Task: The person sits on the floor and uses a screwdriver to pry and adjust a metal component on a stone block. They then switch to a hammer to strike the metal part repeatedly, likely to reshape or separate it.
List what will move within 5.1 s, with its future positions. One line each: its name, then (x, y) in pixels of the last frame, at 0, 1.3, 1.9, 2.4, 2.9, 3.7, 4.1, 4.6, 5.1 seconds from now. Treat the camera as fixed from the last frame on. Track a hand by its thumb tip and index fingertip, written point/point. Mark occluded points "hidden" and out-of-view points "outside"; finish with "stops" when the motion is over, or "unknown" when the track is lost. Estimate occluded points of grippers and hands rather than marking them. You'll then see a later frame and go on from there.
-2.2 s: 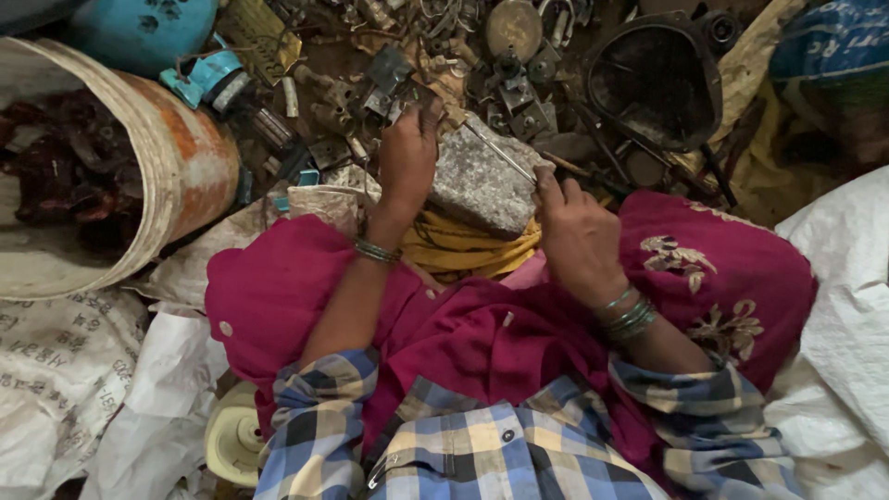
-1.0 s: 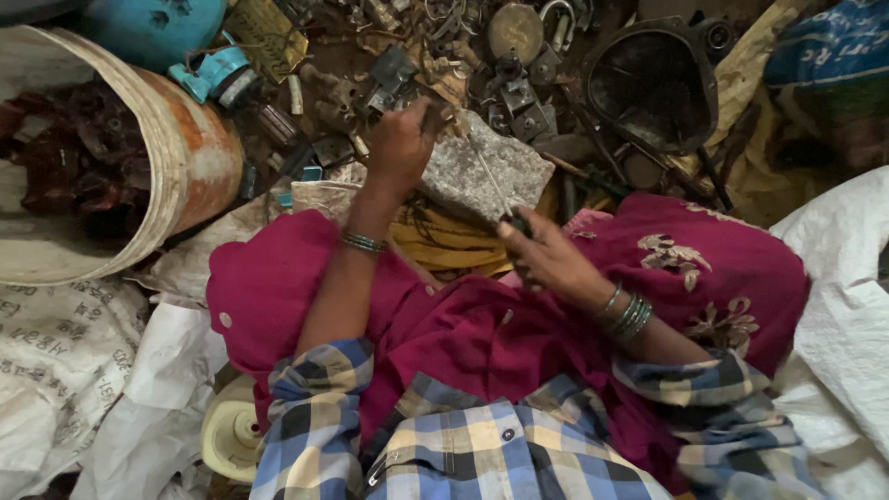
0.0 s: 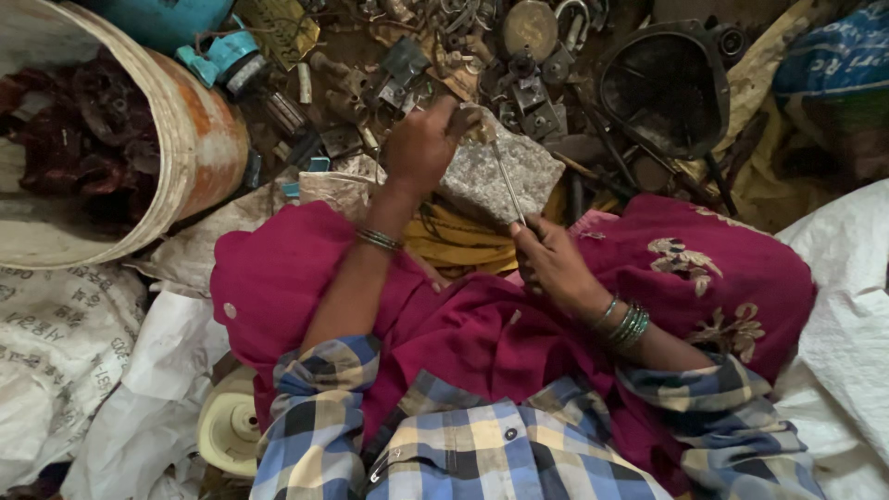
screwdriver with dark green handle: (515, 206) (528, 188) (537, 182) (538, 176) (524, 184) (531, 174) (532, 173) (535, 184) (542, 180)
brass tube valve component: (468, 124) (456, 128) (444, 123) (457, 122) (457, 130) (449, 129) (457, 118) (460, 135) (454, 130)
left hand: (477, 115)/(455, 114) (438, 97)/(466, 122) (427, 89)/(455, 117) (450, 96)/(461, 104) (456, 111)/(452, 134) (431, 95)/(440, 135) (447, 100)/(452, 103) (455, 106)/(455, 139) (439, 103)/(462, 137)
right hand: (514, 227)/(513, 240) (548, 204)/(556, 238) (556, 228)/(548, 175) (559, 218)/(549, 175) (548, 222)/(530, 181) (542, 208)/(547, 170) (545, 205)/(544, 172) (544, 205)/(541, 175) (550, 205)/(553, 173)

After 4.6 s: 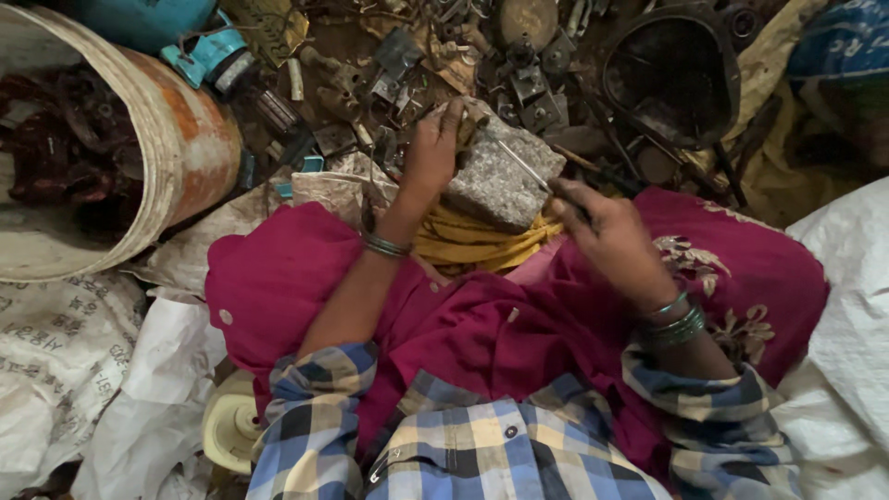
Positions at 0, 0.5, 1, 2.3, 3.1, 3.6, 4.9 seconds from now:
screwdriver with dark green handle: (542, 182) (549, 178) (553, 175) (549, 167) (547, 159) (532, 171) (523, 178)
brass tube valve component: (465, 129) (459, 125) (457, 124) (461, 136) (460, 124) (448, 132) (448, 122)
left hand: (459, 99)/(460, 134) (442, 96)/(467, 132) (439, 95)/(464, 132) (463, 112)/(448, 155) (460, 104)/(449, 135) (441, 99)/(446, 127) (448, 105)/(446, 110)
right hand: (551, 204)/(548, 172) (558, 204)/(561, 169) (558, 210)/(564, 173) (571, 203)/(567, 170) (569, 189)/(570, 152) (538, 194)/(556, 170) (530, 211)/(535, 181)

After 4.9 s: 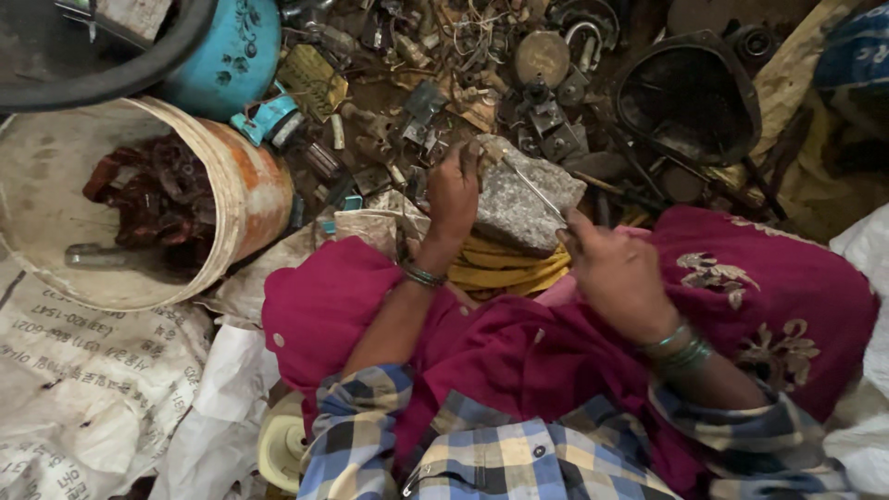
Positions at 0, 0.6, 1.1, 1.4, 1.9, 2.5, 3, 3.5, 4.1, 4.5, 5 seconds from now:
screwdriver with dark green handle: (553, 208) (561, 206) (572, 189) (576, 205) (565, 207) (562, 215) (556, 211) (562, 187) (557, 207) (518, 223) (615, 169)
brass tube valve component: (479, 161) (480, 164) (479, 176) (475, 164) (475, 161) (482, 159) (482, 162) (473, 165) (481, 167) (468, 165) (474, 143)
left hand: (477, 146)/(477, 150) (473, 142)/(478, 174) (479, 148)/(496, 166) (462, 138)/(486, 158) (464, 142)/(464, 181) (482, 147)/(480, 158) (470, 138)/(469, 175) (459, 140)/(489, 167) (466, 141)/(484, 172) (452, 150)/(466, 188) (485, 144)/(468, 126)
right hand: (562, 239)/(565, 211) (575, 228)/(567, 209) (596, 215)/(573, 201) (593, 222)/(587, 204) (584, 229)/(583, 212) (573, 236)/(578, 221) (570, 226)/(560, 212) (580, 205)/(564, 214) (567, 234)/(566, 199) (531, 237)/(516, 225) (623, 177)/(617, 182)

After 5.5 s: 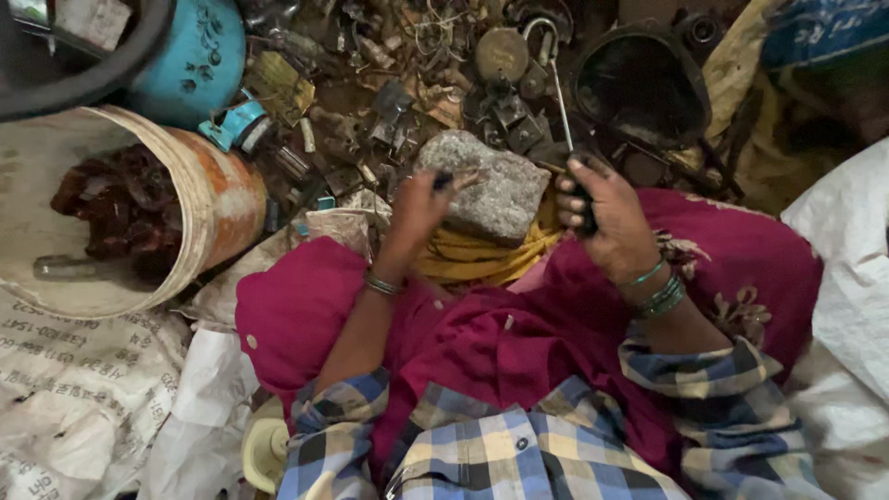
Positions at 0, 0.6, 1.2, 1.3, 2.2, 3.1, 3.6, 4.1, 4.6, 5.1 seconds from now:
screwdriver with dark green handle: (571, 147) (569, 152) (560, 171) (554, 173) (562, 162) (569, 154) (567, 158) (561, 157) (535, 175) (558, 158)
brass tube valve component: (456, 182) (444, 178) (487, 193) (489, 193) (485, 165) (430, 152) (471, 167) (445, 166) (497, 166) (508, 170)
left hand: (461, 180)/(451, 172) (448, 186)/(444, 189) (482, 209)/(476, 189) (482, 209)/(478, 186) (460, 178)/(448, 143) (413, 146)/(407, 128) (426, 155)/(432, 152) (409, 159)/(435, 159) (481, 179)/(475, 167) (495, 184)/(480, 174)
right hand: (574, 160)/(572, 161) (572, 166)/(567, 164) (546, 180)/(539, 179) (541, 187)/(530, 181) (532, 199)/(532, 171) (545, 187)/(548, 160) (541, 181)/(537, 169) (549, 172)/(538, 171) (526, 185)/(522, 185) (534, 180)/(534, 175)

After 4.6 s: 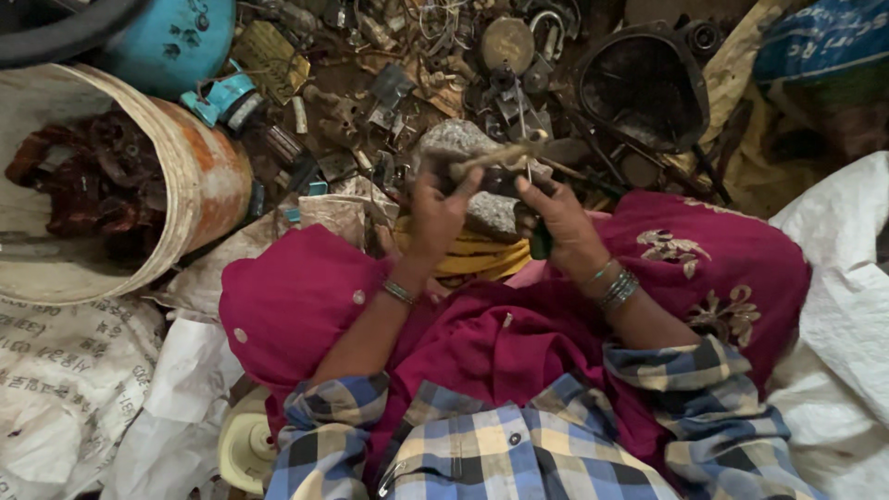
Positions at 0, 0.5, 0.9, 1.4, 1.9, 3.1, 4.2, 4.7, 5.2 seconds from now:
screwdriver with dark green handle: (529, 172) (553, 156) (646, 145) (595, 144) (546, 172) (517, 200) (497, 213) (483, 208) (480, 228)
brass tube valve component: (492, 161) (503, 165) (620, 118) (554, 148) (515, 168) (432, 142) (451, 124) (429, 141) (422, 145)
left hand: (476, 173)/(469, 161) (491, 179)/(476, 168) (441, 144)/(435, 121) (447, 150)/(435, 138) (511, 198)/(506, 159) (431, 159)/(445, 124) (476, 168)/(480, 149) (401, 122)/(409, 106) (385, 124)/(425, 93)
right hand: (521, 181)/(516, 182) (529, 176)/(528, 172) (602, 143)/(603, 134) (558, 159)/(559, 152) (543, 175)/(538, 179) (544, 226)/(526, 198) (496, 235)/(490, 231) (489, 235)/(496, 205) (502, 238)/(474, 242)

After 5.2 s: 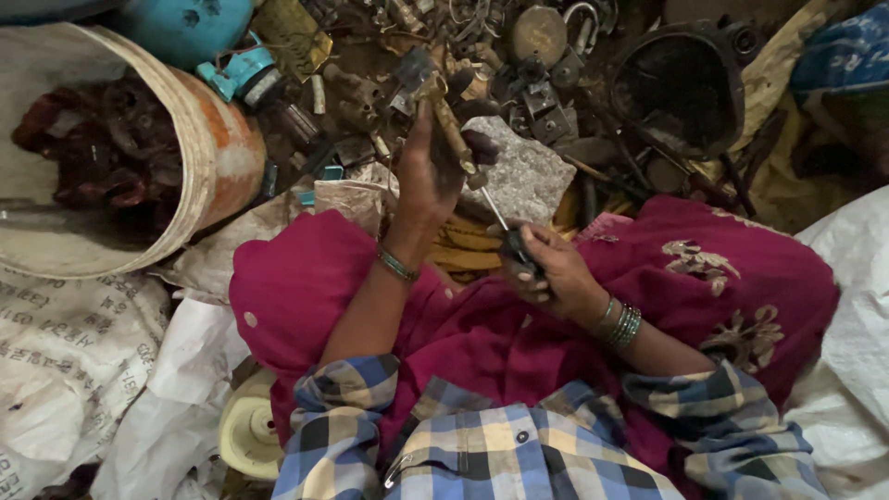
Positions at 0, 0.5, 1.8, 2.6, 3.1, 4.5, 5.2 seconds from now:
screwdriver with dark green handle: (501, 222) (511, 198) (548, 179) (552, 178) (549, 187) (525, 192) (561, 153)
left hand: (418, 106)/(461, 77) (433, 103)/(443, 95) (439, 109)/(456, 111) (440, 106)/(451, 115) (470, 115)/(470, 114) (457, 109)/(443, 100) (457, 111)/(453, 101)
right hand: (524, 234)/(494, 236) (514, 230)/(521, 198) (561, 216)/(563, 179) (565, 214)/(570, 178) (560, 219)/(561, 184) (528, 221)/(532, 189) (560, 196)/(571, 162)

